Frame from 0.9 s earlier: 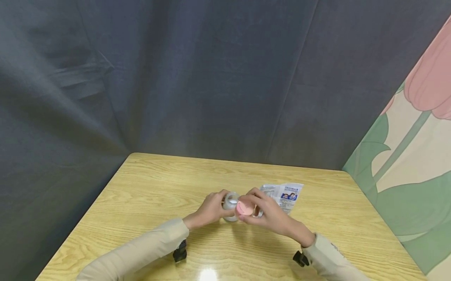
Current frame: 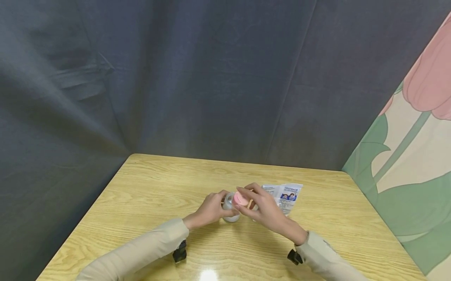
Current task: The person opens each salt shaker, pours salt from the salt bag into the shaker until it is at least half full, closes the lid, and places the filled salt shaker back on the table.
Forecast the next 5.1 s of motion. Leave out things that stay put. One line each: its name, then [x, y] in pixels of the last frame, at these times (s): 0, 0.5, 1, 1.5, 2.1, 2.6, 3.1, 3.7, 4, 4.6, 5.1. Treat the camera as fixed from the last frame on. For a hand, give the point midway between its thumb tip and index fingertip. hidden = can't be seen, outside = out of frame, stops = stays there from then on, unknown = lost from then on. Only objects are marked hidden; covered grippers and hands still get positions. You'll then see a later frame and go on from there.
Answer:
pink salt shaker lid: [241, 199] [237, 197] [235, 196] stops

